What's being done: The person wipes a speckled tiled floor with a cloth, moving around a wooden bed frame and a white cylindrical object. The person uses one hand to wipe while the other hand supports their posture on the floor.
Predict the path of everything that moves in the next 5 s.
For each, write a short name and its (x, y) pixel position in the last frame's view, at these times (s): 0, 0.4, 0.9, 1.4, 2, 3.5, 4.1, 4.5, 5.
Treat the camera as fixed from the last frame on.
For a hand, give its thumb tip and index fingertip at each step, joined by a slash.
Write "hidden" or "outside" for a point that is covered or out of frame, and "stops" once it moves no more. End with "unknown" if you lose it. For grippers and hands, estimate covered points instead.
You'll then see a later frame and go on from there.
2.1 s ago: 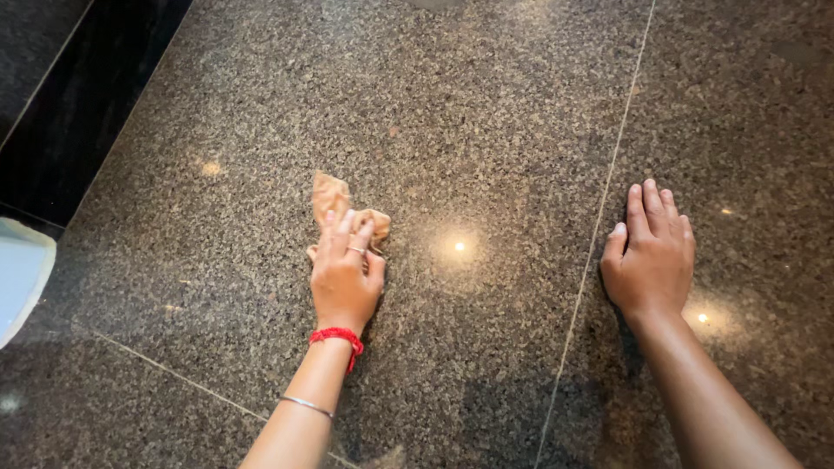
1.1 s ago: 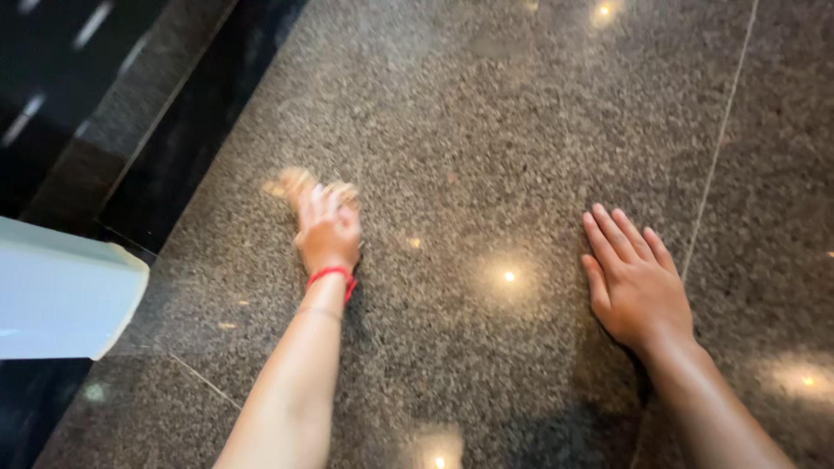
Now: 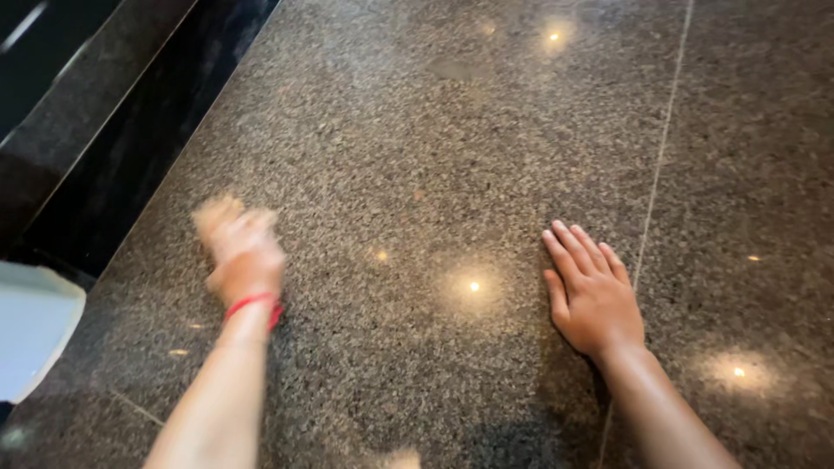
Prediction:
tan cloth: (229, 227) (245, 311) (460, 226) (529, 235) (805, 243) outside outside hidden hidden
left hand: (265, 232)/(275, 218) (284, 300)/(273, 285) (495, 237)/(499, 214) (443, 210)/(425, 182) (465, 218)/(436, 188) (590, 206)/(558, 172) outside outside unknown
right hand: (549, 272)/(549, 231) (555, 263)/(556, 220) (566, 243)/(565, 216) (507, 258)/(518, 215) (788, 264)/(825, 233) outside outside unknown

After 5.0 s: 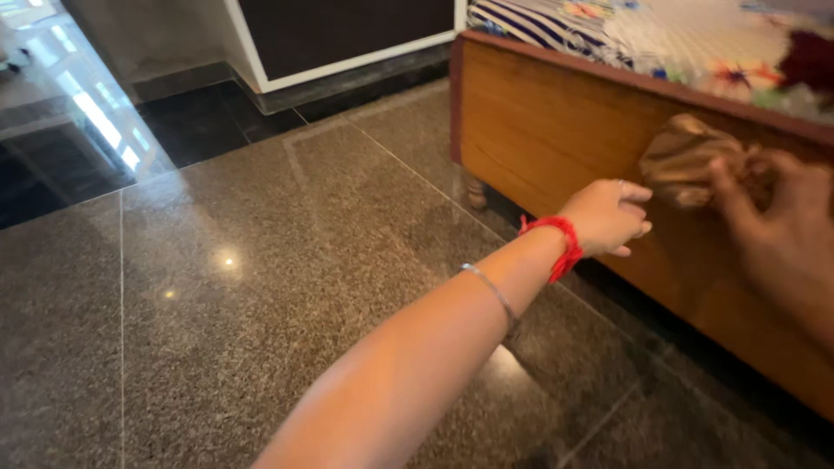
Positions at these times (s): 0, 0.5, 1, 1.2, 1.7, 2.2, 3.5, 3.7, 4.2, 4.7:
tan cloth: (697, 162) (738, 204) (731, 207) (749, 177) (791, 244) (757, 161) outside outside outside (722, 245)
left hand: (646, 227)/(645, 194) (674, 228)/(657, 193) (702, 213)/(674, 171) (711, 220)/(683, 179) (733, 208)/(736, 162) (697, 193)/(671, 152) (715, 224)/(703, 200) (717, 225)/(703, 203) (706, 220)/(692, 197) (683, 200)/(667, 184)
right hand: (723, 211)/(693, 173) (763, 238)/(730, 211) (744, 246)/(724, 219) (752, 219)/(730, 187) (816, 279)/(796, 244) (754, 219)/(753, 196) outside outside outside (767, 284)/(772, 273)

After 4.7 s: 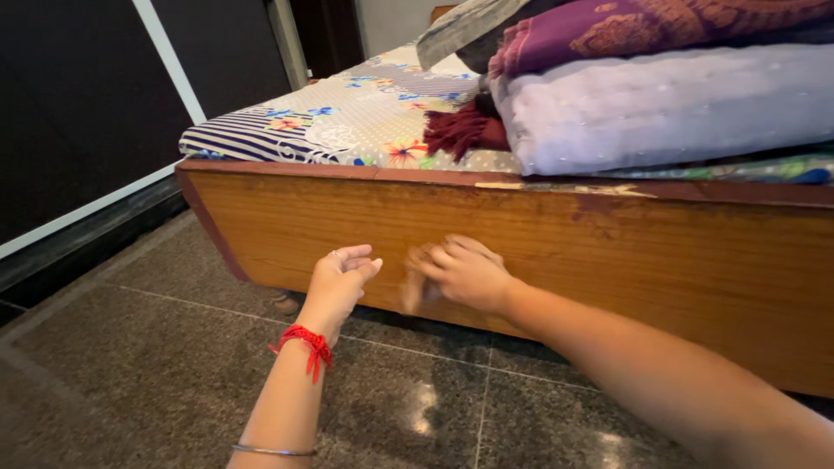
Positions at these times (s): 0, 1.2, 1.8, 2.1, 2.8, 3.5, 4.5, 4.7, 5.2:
tan cloth: (424, 276) (458, 318) (569, 271) (728, 260) (654, 233) (573, 331) (406, 303) (322, 379) (278, 443)
left hand: (376, 262)/(368, 250) (304, 290)/(297, 277) (360, 272)/(353, 258) (369, 272)/(364, 260) (353, 282)/(359, 260) (340, 284)/(347, 262) (333, 398)/(326, 383) (324, 422)/(292, 397) outside
right hand: (456, 292)/(456, 283) (491, 332)/(484, 331) (606, 309)/(589, 271) (700, 284)/(735, 263) (643, 264)/(682, 233) (579, 294)/(602, 297) (389, 305)/(385, 295) (328, 344)/(312, 363) (267, 432)/(277, 424)

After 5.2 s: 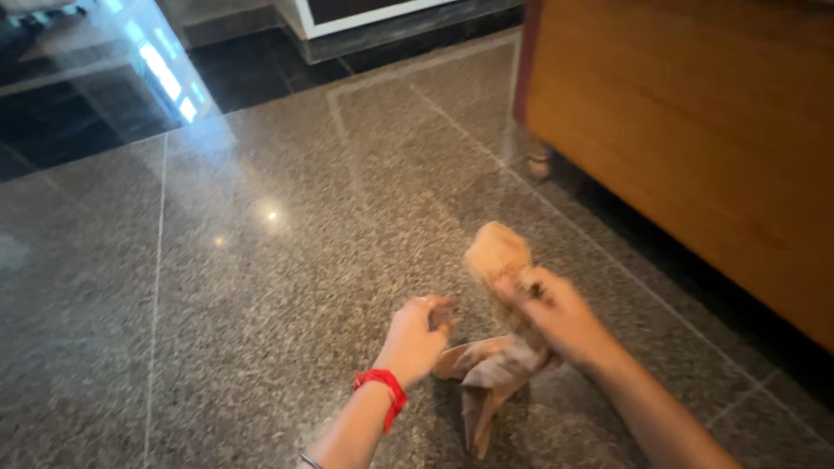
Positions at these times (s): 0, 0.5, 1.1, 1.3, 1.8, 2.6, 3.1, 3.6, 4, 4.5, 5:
tan cloth: (503, 313) (445, 345) (584, 253) (576, 260) (458, 292) (457, 268) (597, 332) (548, 297) (311, 366) (432, 313) (324, 297)
left hand: (445, 321)/(439, 303) (294, 347)/(258, 333) (289, 347)/(259, 329) (284, 343)/(255, 325) (279, 349)/(252, 329) (274, 354)/(249, 334) (268, 368)/(241, 345) (280, 371)/(252, 347) (271, 394)/(243, 374) outside outside
right hand: (502, 297)/(506, 295) (393, 382)/(378, 352) (550, 262)/(586, 243) (545, 265)/(572, 246) (463, 336)/(451, 301) (458, 280)/(460, 263) (584, 333)/(615, 302) (530, 314)/(548, 292) (315, 391)/(309, 352) (424, 327)/(429, 292) (320, 313)/(327, 281)

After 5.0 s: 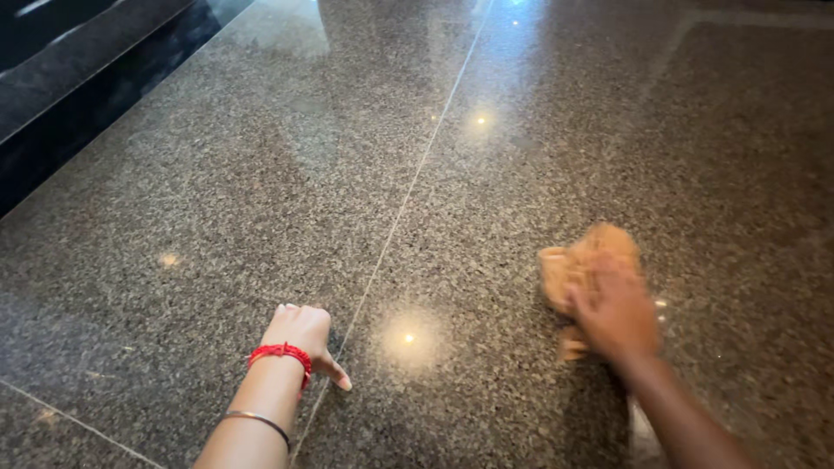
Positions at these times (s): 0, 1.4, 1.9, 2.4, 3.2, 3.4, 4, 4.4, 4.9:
tan cloth: (586, 274) (434, 306) (560, 298) (489, 306) (374, 319) (344, 289) (269, 214) (206, 303) (462, 291)
left hand: (342, 392)/(308, 343) (322, 450)/(292, 369) (159, 436)/(152, 313) (160, 451)/(149, 334) (159, 358)/(107, 316) (145, 332)/(83, 320) (140, 343)/(76, 331) (147, 340)/(97, 326) (153, 329)/(100, 319)
right hand: (573, 289)/(598, 257) (434, 322)/(443, 280) (528, 330)/(533, 288) unknown

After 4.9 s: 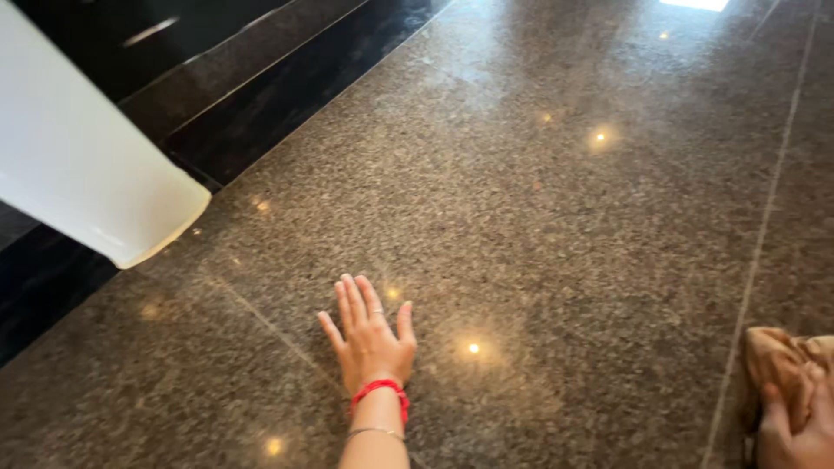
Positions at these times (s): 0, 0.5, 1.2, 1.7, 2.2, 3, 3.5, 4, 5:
tan cloth: (792, 371) (526, 346) (501, 392) (307, 333) (486, 443) (257, 384) outside (357, 358) (378, 313)
left hand: (405, 303)/(354, 276) (400, 305)/(364, 266) (592, 401)/(574, 338) (320, 291)/(302, 266) (545, 442)/(548, 388) (278, 337)/(256, 310) outside/(516, 411) (376, 321)/(362, 288) (394, 278)/(399, 255)
right hand: (751, 378)/(776, 352) (496, 391)/(517, 344) (606, 434)/(632, 388) outside/(617, 396) (598, 446)/(615, 394) (611, 457)/(614, 404) (610, 456)/(613, 402) (610, 458)/(613, 404) outside/(616, 415)

